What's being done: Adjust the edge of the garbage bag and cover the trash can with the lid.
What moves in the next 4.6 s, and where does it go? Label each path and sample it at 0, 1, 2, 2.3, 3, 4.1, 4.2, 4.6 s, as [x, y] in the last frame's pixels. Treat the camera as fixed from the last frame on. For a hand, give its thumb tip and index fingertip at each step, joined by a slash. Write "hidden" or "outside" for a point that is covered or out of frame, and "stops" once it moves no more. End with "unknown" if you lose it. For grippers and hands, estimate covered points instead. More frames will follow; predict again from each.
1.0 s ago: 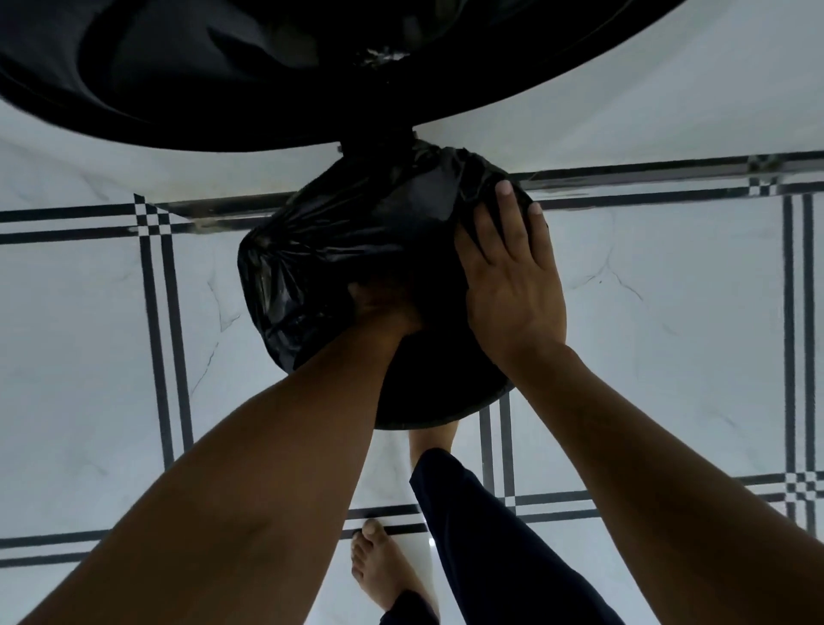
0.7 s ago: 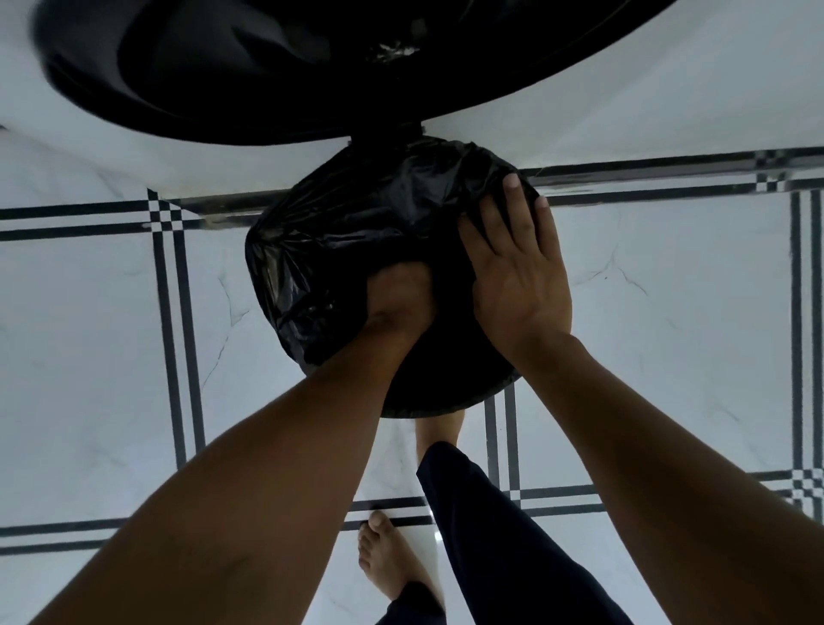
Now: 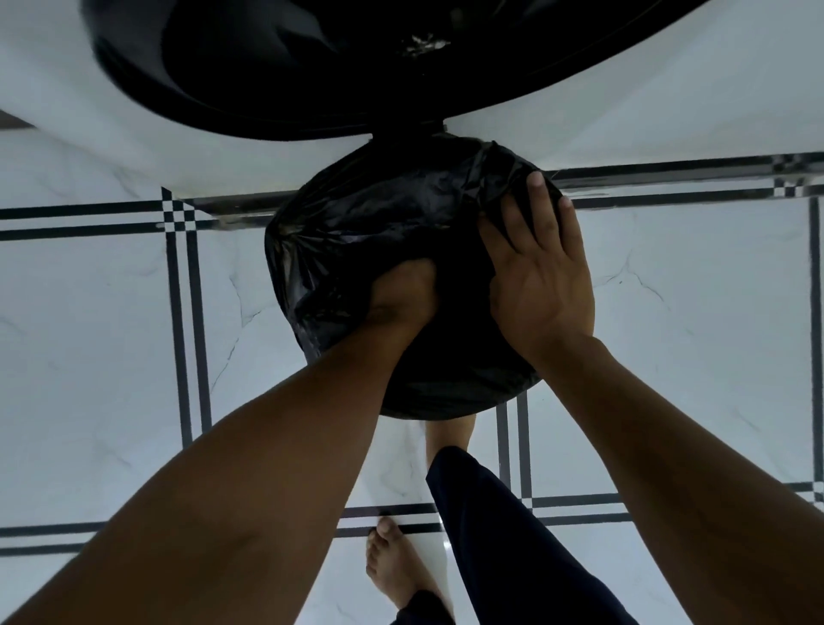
black plastic garbage bag: [415, 255] [418, 256] [431, 268] [434, 271] [443, 274] [429, 262] stops
left hand: [430, 283]/[423, 278] [443, 304]/[427, 276] [273, 323]/[279, 336] [312, 369]/[360, 346] [300, 364]/[345, 360] [322, 190]/[333, 186] [320, 175]/[337, 205] [290, 185]/[304, 218]
right hand: [498, 256]/[491, 202] [479, 248]/[484, 211] [565, 320]/[576, 322] [550, 283]/[554, 321] [583, 320]/[552, 321] [466, 136]/[475, 144] [465, 133]/[483, 144] [492, 122]/[494, 142]

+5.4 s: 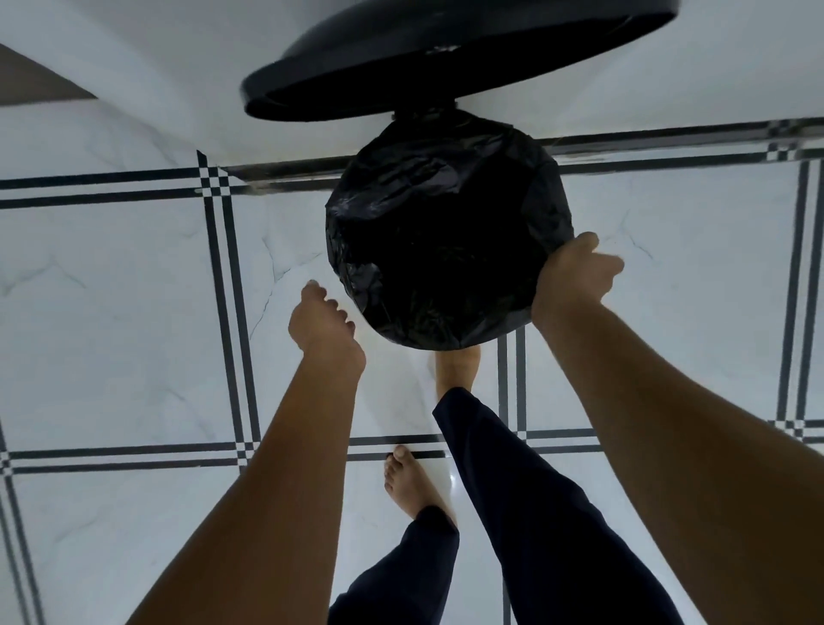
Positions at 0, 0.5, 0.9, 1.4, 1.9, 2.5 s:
black plastic garbage bag: [448, 229] [449, 232] [459, 272] stops
round black trash can lid: [457, 52] [457, 52] [457, 52] [425, 14] [450, 211] [445, 230]
left hand: [319, 282]/[335, 283] [345, 310]/[378, 296] [354, 247]/[373, 275] outside [431, 247]/[425, 201] [417, 292]/[410, 236]
right hand: [586, 237]/[580, 250] [525, 281]/[545, 288] [506, 244]/[542, 224] outside [483, 227]/[484, 175] [456, 291]/[468, 235]

